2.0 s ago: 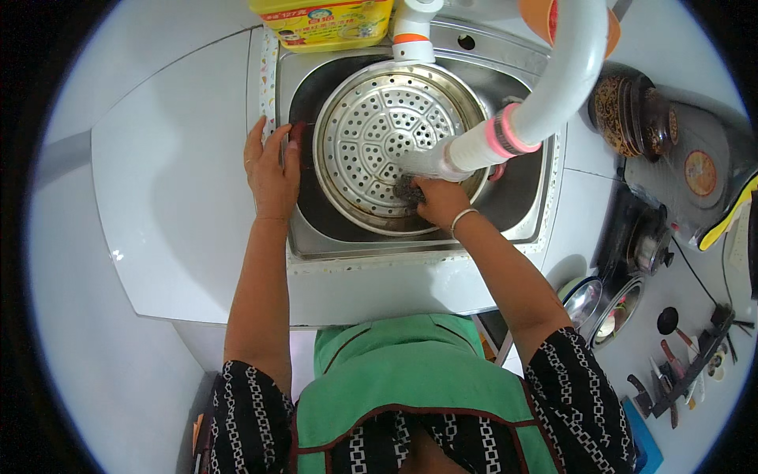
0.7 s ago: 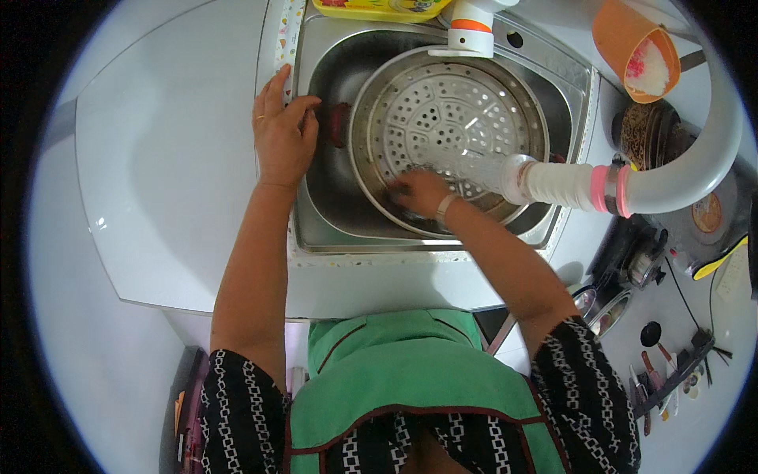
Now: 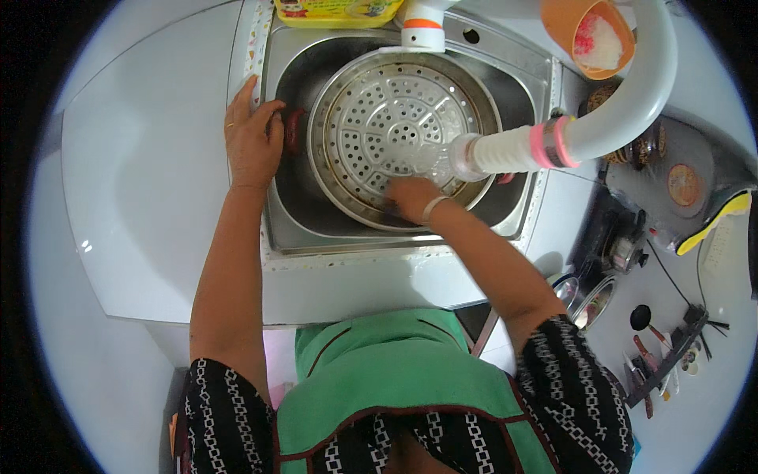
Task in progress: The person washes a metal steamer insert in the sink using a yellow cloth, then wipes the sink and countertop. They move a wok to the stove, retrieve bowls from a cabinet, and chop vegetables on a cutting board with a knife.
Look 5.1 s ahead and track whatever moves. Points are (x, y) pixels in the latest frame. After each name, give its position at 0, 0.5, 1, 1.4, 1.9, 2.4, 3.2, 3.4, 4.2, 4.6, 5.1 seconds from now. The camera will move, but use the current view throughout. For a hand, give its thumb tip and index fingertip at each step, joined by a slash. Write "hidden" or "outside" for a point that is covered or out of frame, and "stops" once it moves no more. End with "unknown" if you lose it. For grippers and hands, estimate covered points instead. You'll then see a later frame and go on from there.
perforated metal steamer insert with red handles: (404, 137) (404, 137) (415, 137) (425, 139) (428, 139) (420, 137) (421, 139) (421, 142) (433, 140) (456, 135) (401, 126)
steel wool scrubber: (388, 199) (397, 190) (415, 193) (443, 191) (357, 172) (401, 196) (451, 170) (505, 132) (520, 148) (547, 157) (486, 146)
left hand: (275, 116)/(280, 104) (272, 117)/(271, 105) (298, 134)/(293, 112) (305, 135)/(298, 130) (320, 144)/(317, 143) (319, 138)/(314, 138) (303, 139)/(290, 131) (300, 145)/(288, 136) (310, 139)/(312, 129) (342, 137)/(345, 127) (294, 142)/(285, 124)
right hand: (399, 207)/(392, 194) (409, 199)/(399, 191) (428, 189)/(424, 188) (453, 178)/(451, 178) (362, 176)/(357, 172) (401, 185)/(399, 185) (452, 177)/(455, 154) (503, 134)/(517, 120) (522, 136)/(528, 125) (548, 145)/(552, 138) (485, 142)/(501, 129)

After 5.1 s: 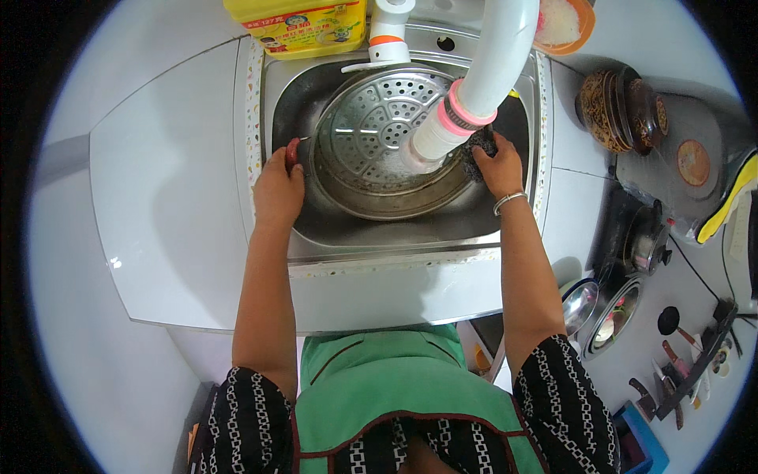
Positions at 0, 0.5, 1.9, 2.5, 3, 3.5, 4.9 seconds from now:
steel wool scrubber: (478, 152) hidden (371, 202) (317, 239) hidden hidden hidden
left hand: (293, 165)/(284, 149) (296, 147)/(286, 135) (118, 198)/(131, 159) (316, 239)/(318, 211) (471, 437)/(473, 430) outside outside
right hand: (476, 147)/(492, 133) (437, 176)/(434, 167) (372, 205)/(370, 193) (356, 248)/(339, 225) (463, 448)/(472, 444) outside outside

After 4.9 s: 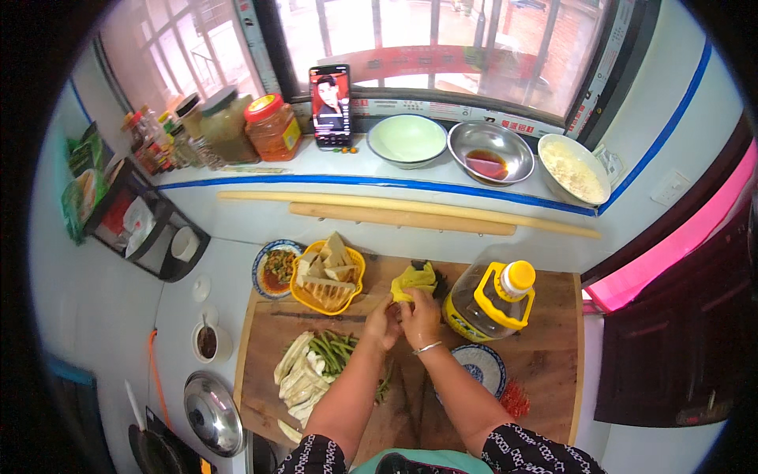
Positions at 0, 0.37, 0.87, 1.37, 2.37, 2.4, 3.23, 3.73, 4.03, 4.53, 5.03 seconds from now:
left hand: (392, 297)/(402, 295) (250, 428)/(261, 415) unknown
right hand: (404, 304)/(408, 292) outside unknown

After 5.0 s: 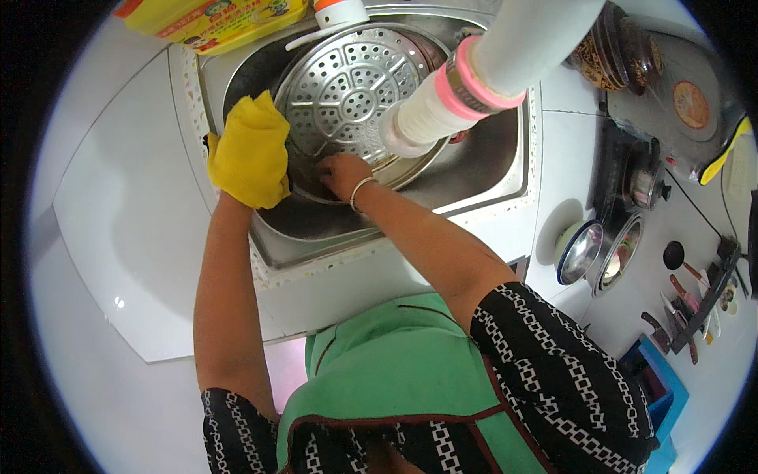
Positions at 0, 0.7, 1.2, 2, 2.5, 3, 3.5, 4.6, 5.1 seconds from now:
perforated metal steamer insert with red handles: (361, 110) (372, 110) (373, 111) (364, 103) (381, 100) (398, 106) (403, 107) (365, 110) (366, 107)
steel wool scrubber: (315, 174) hidden hidden (402, 56) hidden hidden hidden hidden (303, 147)
yellow and dark gray cloth: (250, 150) (252, 148) (250, 152) (248, 156) (255, 159) stops
left hand: (229, 136)/(266, 107) (260, 143)/(267, 107) (278, 143)/(275, 110) (281, 151)/(276, 119) (259, 149)/(268, 122) (285, 156)/(281, 130) (284, 157)/(277, 127) (270, 150)/(273, 121) (290, 149)/(271, 117)
right hand: (349, 168)/(347, 164) (380, 162)/(378, 152) (359, 181)/(354, 176) (390, 100)/(391, 90) (405, 102)/(405, 90) (381, 89)/(384, 78) (345, 119)/(342, 111) (406, 133)/(402, 123) (317, 154)/(319, 155)

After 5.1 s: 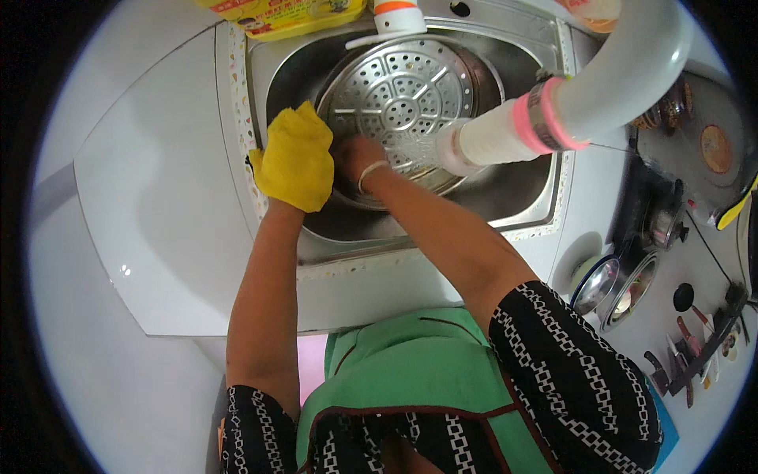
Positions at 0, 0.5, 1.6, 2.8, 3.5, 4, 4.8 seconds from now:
perforated metal steamer insert with red handles: (409, 118) (409, 117) (405, 124) (441, 130) (436, 168) (424, 187) (421, 302)
steel wool scrubber: (338, 149) (344, 160) (526, 250) (622, 93) outside stops
yellow and dark gray cloth: (294, 158) (293, 154) (304, 171) (307, 203) (330, 228) (325, 275) (444, 353)
white faucet lever: (381, 37) (381, 37) (381, 37) (381, 37) (381, 37) (349, 16) (371, 21)
left hand: (326, 150)/(310, 116) (318, 146)/(317, 121) (334, 157)/(313, 139) (335, 186)/(338, 173) (344, 223)/(340, 213) (347, 269)/(352, 256) (412, 363)/(439, 353)
right hand: (351, 157)/(352, 158) (349, 167)/(353, 171) (538, 228)/(536, 216) (637, 67)/(635, 61) (538, 5)/outside (356, 26)/(353, 12) (466, 334)/(435, 319)

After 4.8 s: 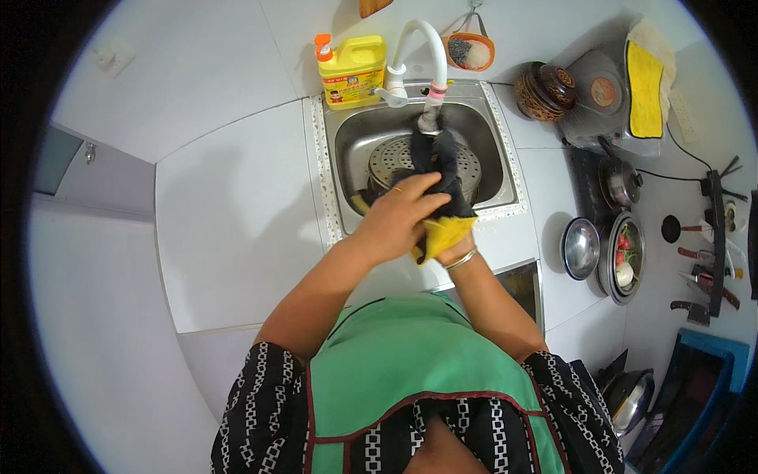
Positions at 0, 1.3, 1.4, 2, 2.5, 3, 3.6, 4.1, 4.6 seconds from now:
perforated metal steamer insert with red handles: (420, 169) (409, 196) (404, 207) (412, 242) (407, 243) (399, 218) (271, 219) (231, 248) (219, 245)
yellow and dark gray cloth: (442, 207) (499, 180) (448, 192) (445, 199) (365, 198) (444, 301) (445, 276) (227, 266) (231, 257)
left hand: (425, 216)/(435, 193) (356, 234)/(359, 237) (353, 249)/(354, 252) (346, 277)/(347, 275) (336, 275)/(338, 276) (326, 259)/(329, 258) (257, 284)/(253, 282) (210, 298)/(213, 298) (211, 279)/(221, 292)
right hand: (450, 194)/(430, 183) (495, 208)/(493, 207) (446, 240)/(451, 229) (441, 216)/(443, 194) (377, 213)/(381, 207) (451, 289)/(449, 296) (461, 264)/(446, 257) (263, 264)/(267, 245) (237, 261)/(225, 254)

